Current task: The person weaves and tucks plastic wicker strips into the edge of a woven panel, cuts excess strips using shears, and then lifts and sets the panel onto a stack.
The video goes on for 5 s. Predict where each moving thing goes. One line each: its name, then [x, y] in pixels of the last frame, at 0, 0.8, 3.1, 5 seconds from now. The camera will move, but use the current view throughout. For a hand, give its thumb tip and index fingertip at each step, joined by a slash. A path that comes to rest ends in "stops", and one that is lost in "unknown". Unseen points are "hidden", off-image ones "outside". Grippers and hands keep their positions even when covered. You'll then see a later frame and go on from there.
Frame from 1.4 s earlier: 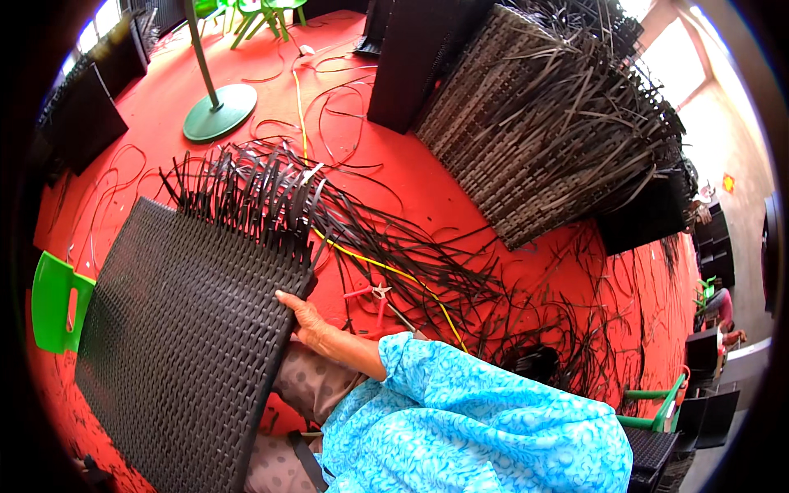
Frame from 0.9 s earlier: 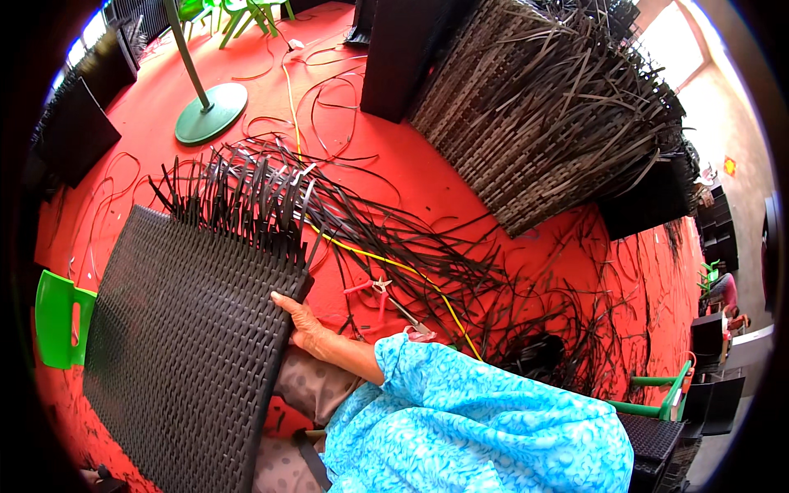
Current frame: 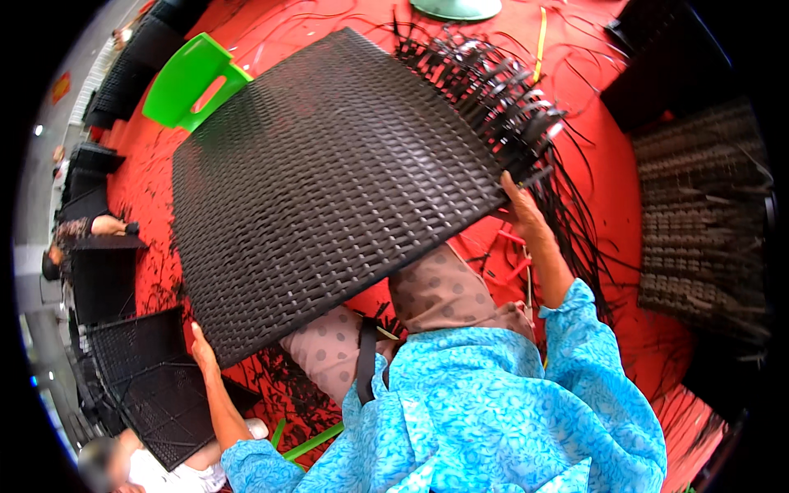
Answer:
dark woven wicker panel: [323, 185] [371, 189] [618, 263] [685, 285]
left hand: [193, 322]/[202, 330] [212, 325]/[225, 319] outside [431, 269]/[434, 260]
right hand: [496, 167]/[486, 170] [546, 145]/[533, 146] [592, 457]/[616, 455] unknown

